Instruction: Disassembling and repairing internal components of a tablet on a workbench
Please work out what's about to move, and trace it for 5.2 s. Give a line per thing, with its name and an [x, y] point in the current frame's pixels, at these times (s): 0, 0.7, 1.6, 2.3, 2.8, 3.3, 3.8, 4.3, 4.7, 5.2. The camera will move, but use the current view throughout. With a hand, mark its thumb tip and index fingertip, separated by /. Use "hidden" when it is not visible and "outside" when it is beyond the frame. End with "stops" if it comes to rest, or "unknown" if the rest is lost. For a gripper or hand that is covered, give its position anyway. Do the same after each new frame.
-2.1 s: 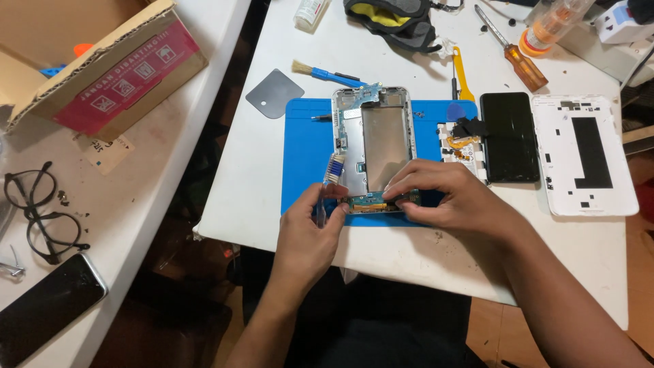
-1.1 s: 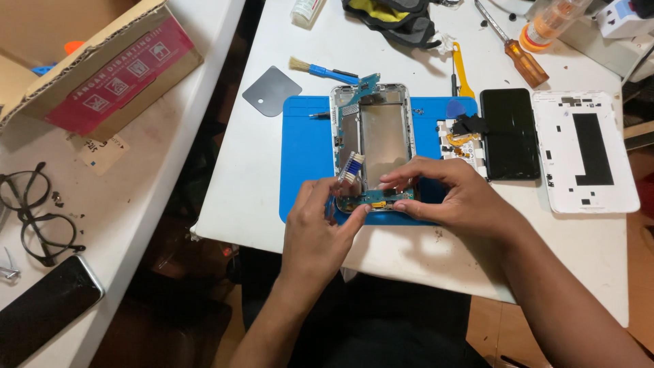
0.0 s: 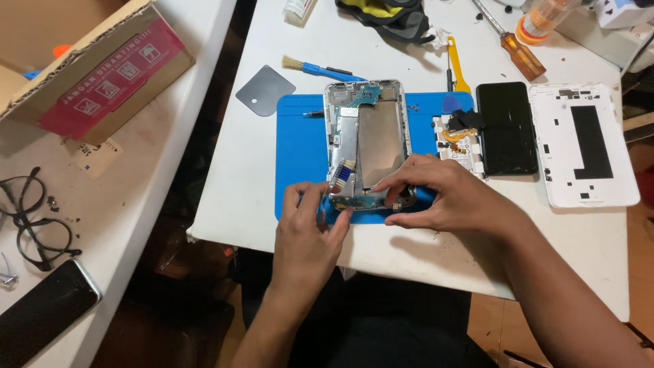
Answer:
clear toothbrush with blue and white bristles: [326, 203] [318, 198] [305, 201] [293, 197] [295, 198] [296, 203] [295, 182] [296, 152] [293, 153] [274, 165]
opened tablet chassis: [368, 145] [368, 146] [364, 147] [350, 154] [362, 167] [387, 187] [395, 187] [366, 186] [361, 190] [361, 195]
teal circuit board with metal shield: [346, 143] [346, 148] [341, 152] [326, 158] [334, 161] [363, 164] [377, 161] [362, 159] [359, 164] [360, 169]
left hand: [348, 213]/[335, 190] [342, 203]/[329, 185] [322, 202]/[314, 182] [315, 200]/[306, 183] [316, 197]/[310, 181] [346, 217]/[324, 185] [333, 210]/[311, 186] [309, 180]/[305, 155] [307, 184]/[299, 160] [298, 184]/[284, 175]
right hand: [387, 223]/[376, 190] [388, 196]/[383, 181] [381, 201]/[376, 184] [390, 169]/[398, 124] [381, 158]/[375, 145] [413, 197]/[419, 170] [417, 219]/[418, 231] [417, 236]/[433, 216] [417, 240]/[432, 224] [418, 220]/[416, 183]

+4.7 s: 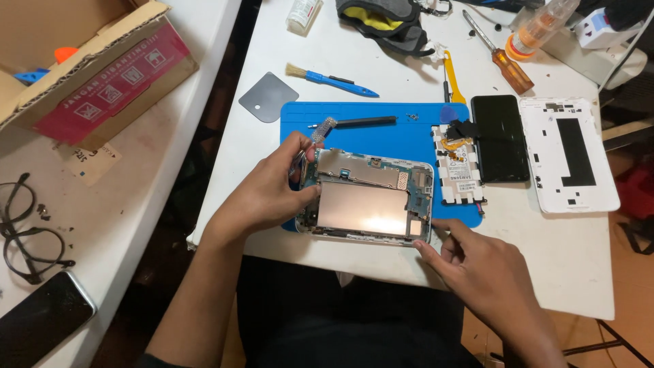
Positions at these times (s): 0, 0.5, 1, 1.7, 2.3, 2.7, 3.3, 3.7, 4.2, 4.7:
clear toothbrush with blue and white bristles: [302, 160] [283, 172] [275, 209] [370, 247] [375, 244] [373, 236] [364, 235] [376, 236] [381, 239] [372, 240]
left hand: [316, 191]/[309, 168] [307, 191]/[294, 182] [287, 222]/[283, 180] [367, 265]/[398, 221] [375, 251]/[415, 213] [373, 246]/[415, 210] [357, 244]/[403, 206] [374, 241]/[416, 211] [377, 239]/[420, 206] [368, 249]/[410, 216]
right hand: [422, 246]/[435, 230] [423, 226]/[420, 191] [431, 216]/[429, 187] [436, 212]/[433, 186] [441, 210]/[434, 186] stops

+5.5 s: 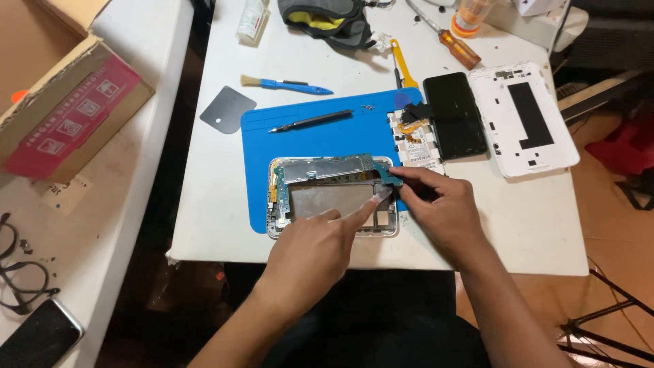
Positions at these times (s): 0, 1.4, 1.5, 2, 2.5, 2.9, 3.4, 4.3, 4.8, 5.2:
clear toothbrush with blue and white bristles: [342, 227] [335, 231] [332, 238] [343, 240] [351, 256] [343, 255] [351, 227] [337, 249] [347, 242] [328, 232]
left hand: [343, 228]/[376, 191] [326, 247]/[372, 204] [324, 248]/[368, 208] [340, 247]/[375, 206] [346, 262]/[378, 218] [341, 261]/[377, 218] [346, 241]/[380, 200] [338, 253]/[374, 213] [343, 249]/[383, 214] [319, 256]/[360, 205]
right hand: [402, 188]/[392, 168] [401, 189]/[391, 168] [400, 189]/[391, 169] [391, 196]/[390, 169] [395, 191]/[390, 170] [395, 191]/[391, 168] [401, 191]/[391, 167] [394, 192]/[391, 167] [394, 194]/[390, 169] [402, 204]/[395, 186]

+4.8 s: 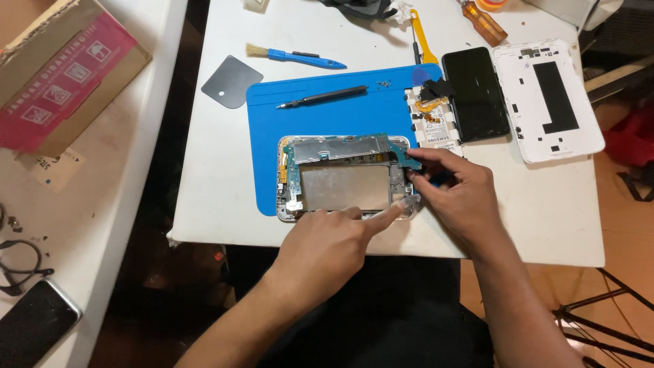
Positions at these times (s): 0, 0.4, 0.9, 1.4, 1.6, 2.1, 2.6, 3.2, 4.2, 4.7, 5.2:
clear toothbrush with blue and white bristles: [361, 227] [341, 217] [337, 227] [345, 216] [305, 210] [275, 208] [266, 191] [265, 192] [257, 200] [254, 217] [247, 215]
left hand: [356, 234]/[399, 199] [330, 241]/[376, 189] [363, 227]/[381, 199] [380, 208]/[384, 183] [338, 215]/[325, 196] [290, 202]/[294, 180] [287, 182]/[285, 154] [285, 185]/[284, 161] [281, 192]/[282, 175] [278, 210]/[281, 190] [268, 209]/[270, 195]
right hand: [409, 178]/[407, 151] [419, 189]/[412, 170] [419, 180]/[418, 158] [413, 187]/[412, 160] [411, 185]/[410, 164] [409, 186]/[411, 159] [415, 173]/[413, 156] [409, 193]/[415, 186] [321, 203]/[324, 166] [327, 212]/[325, 191] [333, 227]/[331, 211]

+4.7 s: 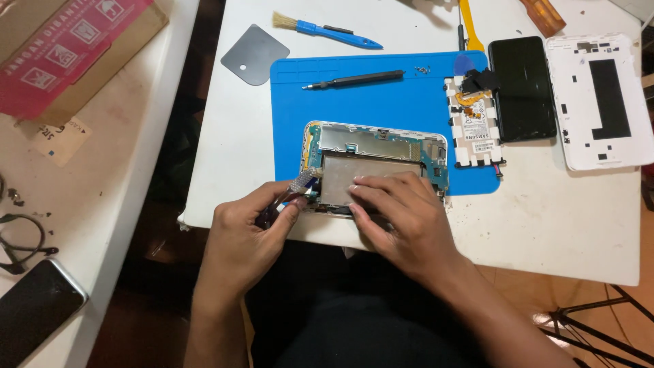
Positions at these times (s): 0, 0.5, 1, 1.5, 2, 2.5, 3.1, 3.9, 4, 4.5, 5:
clear toothbrush with blue and white bristles: [274, 210] [266, 207] [283, 224] [280, 225] [265, 210] [265, 211] [270, 220] [261, 213] [251, 215] [259, 203] [263, 204]
left hand: [300, 204]/[305, 182] [289, 202]/[292, 187] [314, 218]/[309, 207] [304, 219]/[302, 216] [294, 201]/[293, 201] [295, 202]/[293, 195] [305, 214]/[303, 190] [285, 202]/[292, 197] [254, 202]/[287, 194] [268, 195]/[280, 174] [314, 208]/[294, 186]
right hand: [351, 208]/[351, 186] [357, 225]/[357, 208] [330, 222]/[330, 208] [332, 222]/[328, 207] [331, 226]/[324, 214] [332, 226]/[329, 214] [356, 228]/[353, 202] [386, 230]/[385, 218] [390, 229]/[389, 222] [419, 189]/[452, 147] [423, 187]/[444, 152]

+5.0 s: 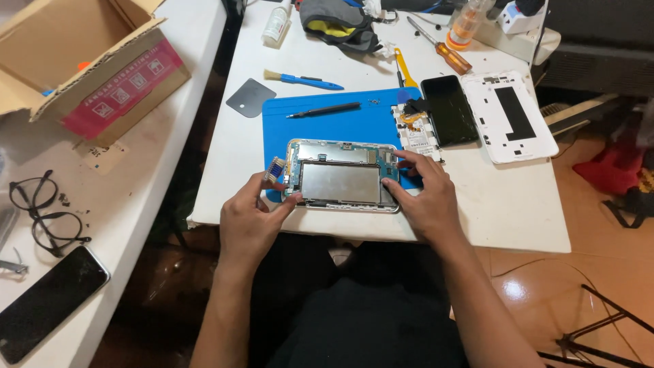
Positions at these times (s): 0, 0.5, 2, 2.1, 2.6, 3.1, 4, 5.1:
clear toothbrush with blue and white bristles: [259, 196] [264, 202] [335, 202] [338, 198] [339, 189] [334, 186] [343, 177] [350, 172]
left hand: [298, 198]/[282, 183] [300, 200]/[290, 186] [336, 211]/[359, 175] [341, 207]/[363, 175] [344, 187]/[367, 176] [341, 178]/[360, 175] [361, 179]/[373, 177] [367, 175]/[382, 172]
right hand: [383, 181]/[394, 152] [396, 179]/[397, 160] [403, 174]/[399, 164] [398, 180]/[398, 172] [391, 190]/[394, 182] [393, 188]/[396, 183] [393, 190]/[396, 185] [396, 192]/[404, 174]

